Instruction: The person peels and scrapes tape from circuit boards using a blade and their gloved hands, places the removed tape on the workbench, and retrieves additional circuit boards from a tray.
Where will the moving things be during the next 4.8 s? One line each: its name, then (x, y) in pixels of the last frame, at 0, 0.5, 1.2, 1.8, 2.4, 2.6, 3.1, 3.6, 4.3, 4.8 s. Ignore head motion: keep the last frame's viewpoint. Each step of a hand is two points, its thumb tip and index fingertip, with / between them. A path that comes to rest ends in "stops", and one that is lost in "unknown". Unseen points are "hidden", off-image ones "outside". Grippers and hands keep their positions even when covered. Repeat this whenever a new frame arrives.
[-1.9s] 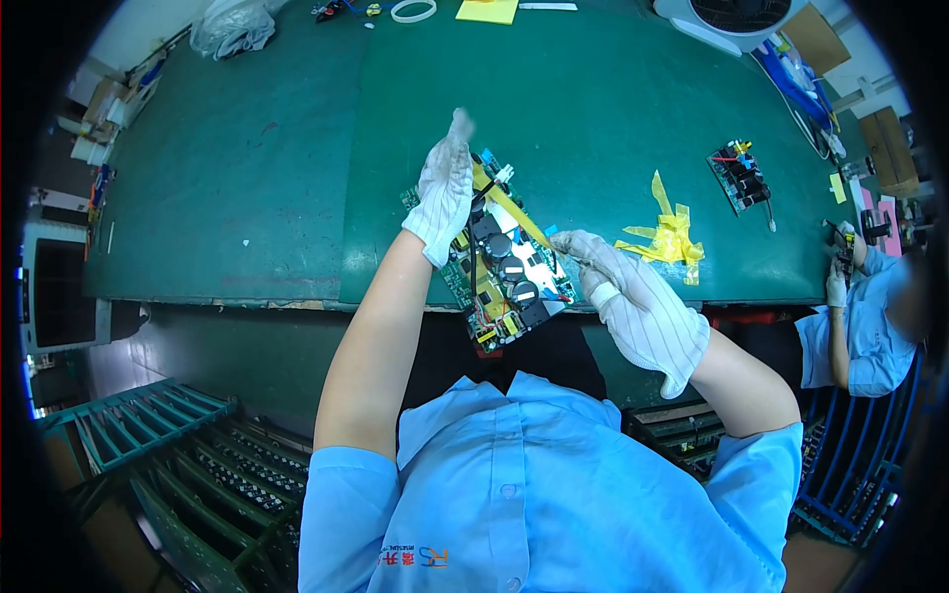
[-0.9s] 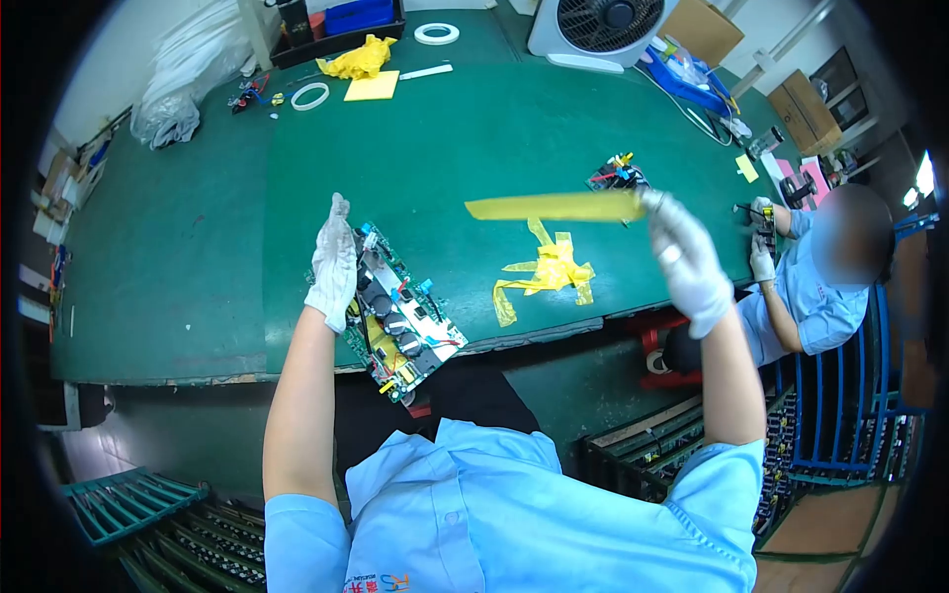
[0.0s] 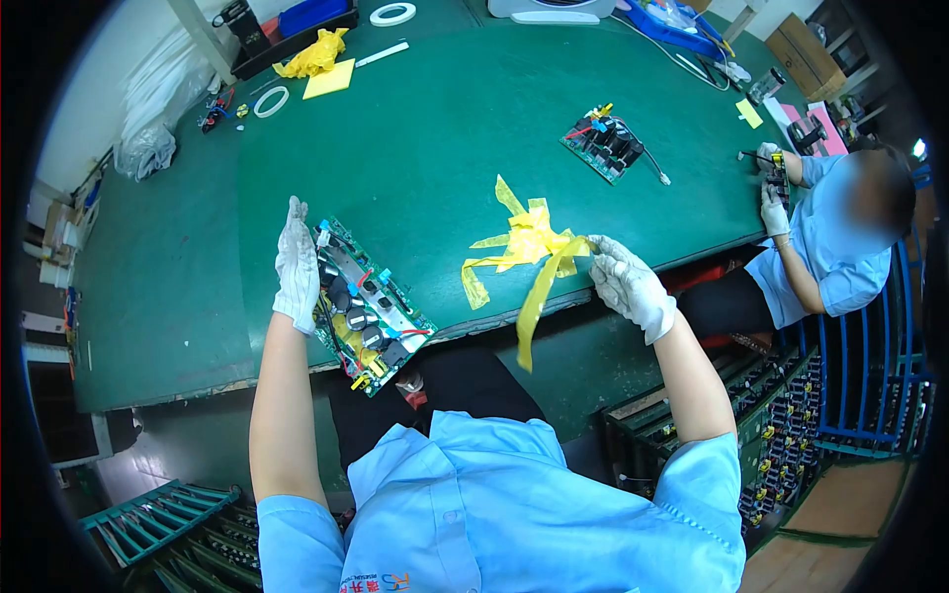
green circuit board with capacitors and cable: (335, 267) (337, 267) (338, 265) (312, 274) (310, 271) (311, 272) (303, 286) (291, 295) (266, 348) (284, 354)
green circuit board with capacitors and cable: (377, 335) (377, 334) (374, 333) (364, 338) (377, 338) (381, 336) (289, 362) (271, 358) (253, 355) (273, 351)
white-handled blade: hidden hidden hidden (537, 353) (496, 364) (498, 309) (347, 217) (374, 227) stops
long yellow tape strip: (540, 294) (626, 192) (531, 210) stops
left hand: (295, 221)/(293, 199) (304, 219)/(299, 199) (314, 224)/(300, 201) (315, 305)/(306, 274) (369, 325)/(372, 291) (379, 313)/(371, 303) (300, 364)/(305, 359) (315, 382)/(308, 318) (241, 367)/(219, 325) (261, 352)/(228, 319)
right hand: (602, 257)/(584, 242) (632, 121)/(616, 119) (556, 294)/(538, 265) (543, 362)/(544, 335) (502, 375)/(504, 349) (498, 328)/(505, 299) (357, 246)/(346, 211) (358, 304)/(320, 274) (262, 332)/(275, 312) (271, 344)/(283, 317)

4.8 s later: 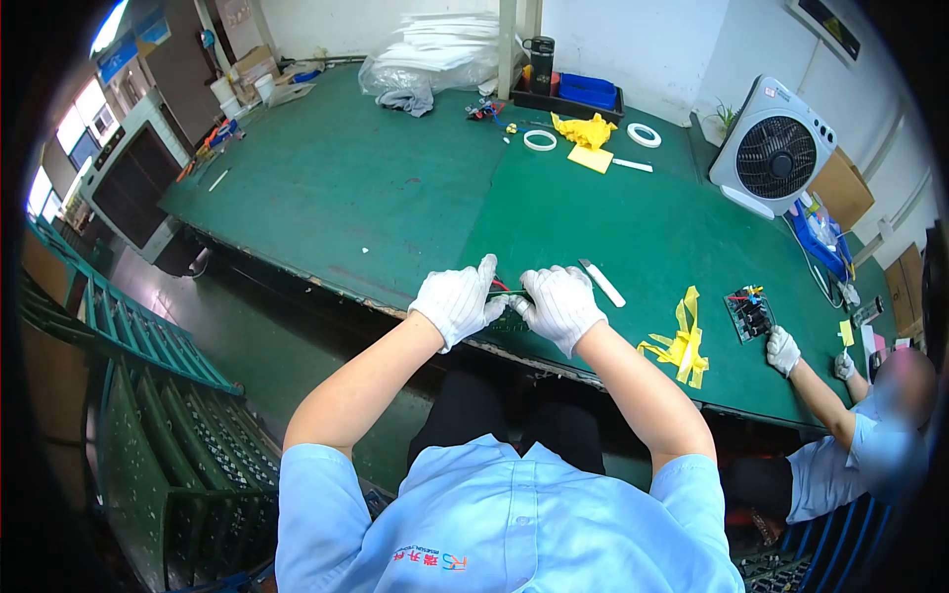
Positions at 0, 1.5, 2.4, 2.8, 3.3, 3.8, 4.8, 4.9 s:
green circuit board with capacitors and cable: (522, 314) (532, 258) (555, 315) (549, 321) (559, 328) (577, 331) (561, 343) (561, 344)
green circuit board with capacitors and cable: (495, 308) (504, 249) (465, 238) (463, 255) stops
white-handled blade: (602, 283) (602, 283) (602, 283) (602, 283) (598, 271) (601, 393) (572, 378) (572, 378)
short yellow tape strip: hidden hidden hidden (552, 316) (569, 328) (584, 328) (573, 343) (573, 344)
left hand: (498, 301)/(486, 261) (522, 209)/(488, 203) (497, 249)/(482, 210) (514, 290)/(514, 267) (533, 338)/(553, 326) (577, 313)/(592, 304) stops
right hand: (513, 302)/(534, 292) (531, 213)/(549, 218) (510, 339)/(527, 329) (505, 378)/(512, 347) (603, 288)/(604, 278) (599, 399)/(607, 378) (574, 384)/(579, 379) (574, 383)/(579, 379)

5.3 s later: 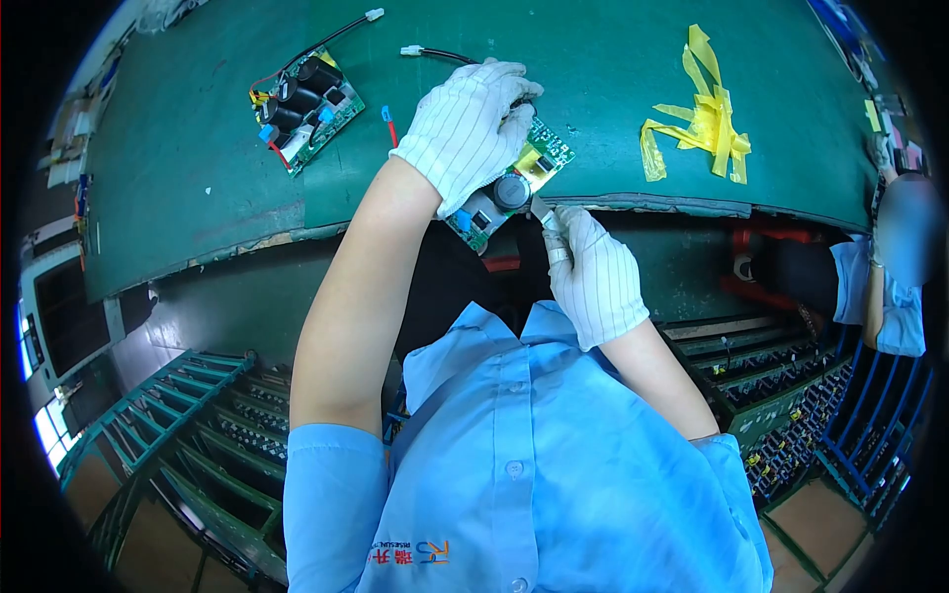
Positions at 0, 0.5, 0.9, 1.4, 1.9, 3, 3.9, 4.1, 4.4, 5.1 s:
green circuit board with capacitors and cable: (507, 176) (505, 176) (510, 174) (511, 172) (515, 160) (550, 150) (492, 127) (481, 172) (469, 184) (469, 192)
white-handled blade: (546, 216) (545, 201) hidden hidden hidden hidden (668, 236) (660, 209) (539, 176) (516, 177)
short yellow tape strip: (529, 166) (531, 166) (528, 156) (523, 141) (520, 145) (722, 137) (719, 129) stops
small yellow tape tab: hidden hidden hidden hidden hidden hidden hidden (437, 82) (448, 112) (448, 119)
left hand: (518, 107)/(528, 87) (518, 107)/(528, 89) (514, 103)/(531, 86) (511, 89)/(529, 49) (511, 79)/(507, 32) (525, 151)/(487, 61) (496, 78)/(503, 101) (395, 95)/(475, 85) (400, 135)/(473, 116) (402, 138)/(475, 119)
right hand: (552, 235)/(560, 219) (566, 237)/(554, 187) (559, 223)/(543, 176) (538, 193)/(531, 146) (556, 196)/(540, 161) (743, 201)/(731, 166) (665, 261)/(677, 226) (643, 238)/(654, 202) (548, 193)/(542, 163) (529, 193)/(513, 157)

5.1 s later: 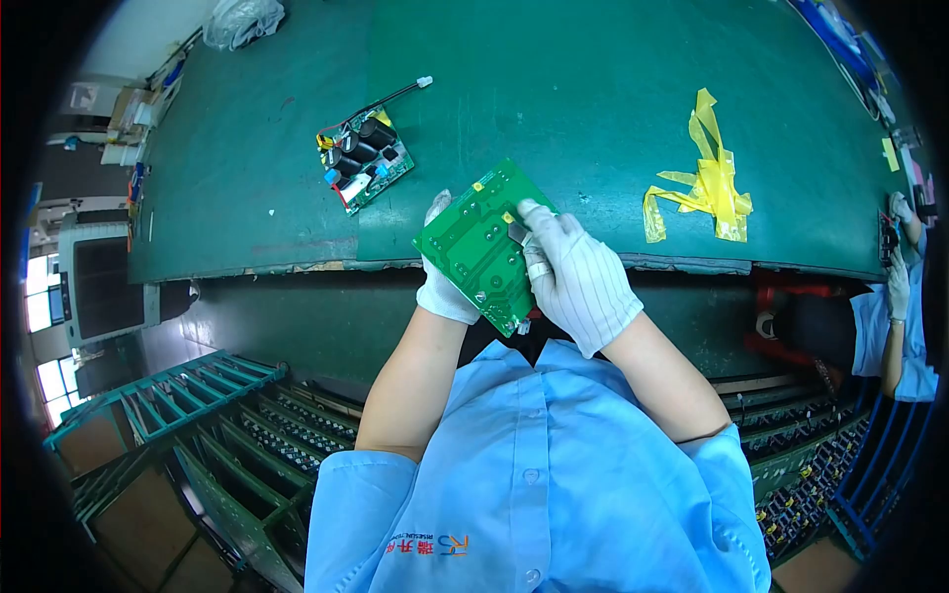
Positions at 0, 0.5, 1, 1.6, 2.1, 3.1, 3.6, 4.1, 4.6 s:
white-handled blade: (523, 239) (513, 224) (502, 211) (497, 207) (502, 210) stops
right hand: (535, 251)/(524, 222) (530, 202)/(506, 169) (524, 215)/(517, 170) (524, 215)/(492, 189) (526, 218)/(510, 174) (525, 211)/(492, 180) (524, 215)/(505, 171) (528, 208)/(505, 169) (528, 210)/(502, 164)

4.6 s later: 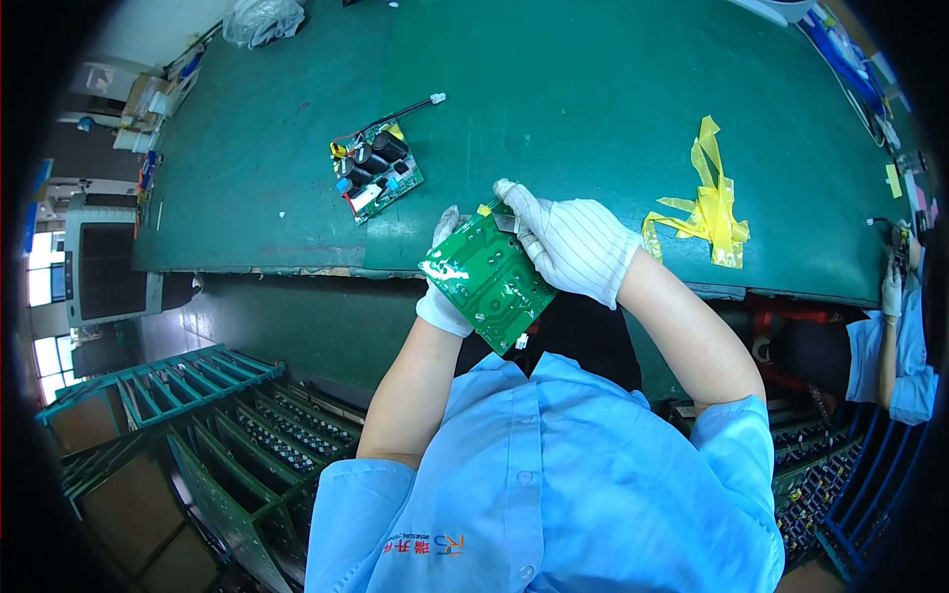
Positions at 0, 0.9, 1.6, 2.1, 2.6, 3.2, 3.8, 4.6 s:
green circuit board with capacitors and cable: (491, 276) (490, 274) (483, 275) (505, 276) (495, 271) (488, 269) (776, 155) (802, 216)
left hand: (450, 209)/(517, 202) (448, 211)/(512, 198) (444, 211)/(498, 205) (459, 210)/(493, 222) (447, 216)/(475, 227) (453, 211)/(500, 213) (843, 181)/(820, 170) (468, 76)/(453, 78)
right hand: (530, 232)/(507, 186) (527, 233)/(494, 205) (520, 229)/(494, 208) (511, 211)/(485, 210) (763, 214)/(750, 183) (752, 305)/(749, 273) (750, 373)/(756, 347) (734, 394)/(739, 376)

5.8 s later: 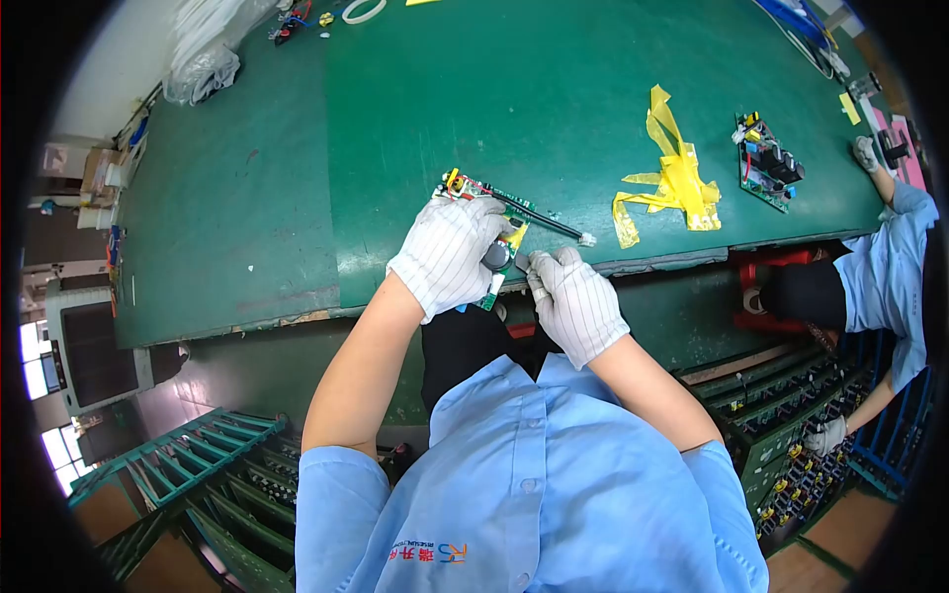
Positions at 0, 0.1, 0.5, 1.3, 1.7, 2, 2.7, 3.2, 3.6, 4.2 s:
white-handled blade: (525, 265) (525, 265) (523, 263) (534, 244) (528, 261) (527, 257) hidden hidden hidden hidden
short yellow tape strip: (515, 234) (514, 235) (512, 230) (509, 230) (511, 230) (511, 229) (499, 228) (486, 220) (485, 218) (675, 150)
left hand: (489, 257)/(501, 226) (490, 260)/(501, 230) (494, 262)/(493, 241) (486, 262)/(489, 243) (482, 259)/(490, 240) (484, 261)/(492, 239) (480, 254)/(496, 210) (474, 262)/(489, 160) (476, 259)/(476, 154) (482, 262)/(476, 156)
right hand: (538, 282)/(539, 264) (537, 284)/(539, 265) (534, 286)/(537, 263) (541, 264)/(543, 243) (542, 275)/(544, 262) (546, 275)/(544, 260) (543, 272)/(522, 235) (518, 252)/(504, 222) (517, 244)/(498, 223) (719, 223)/(704, 176)

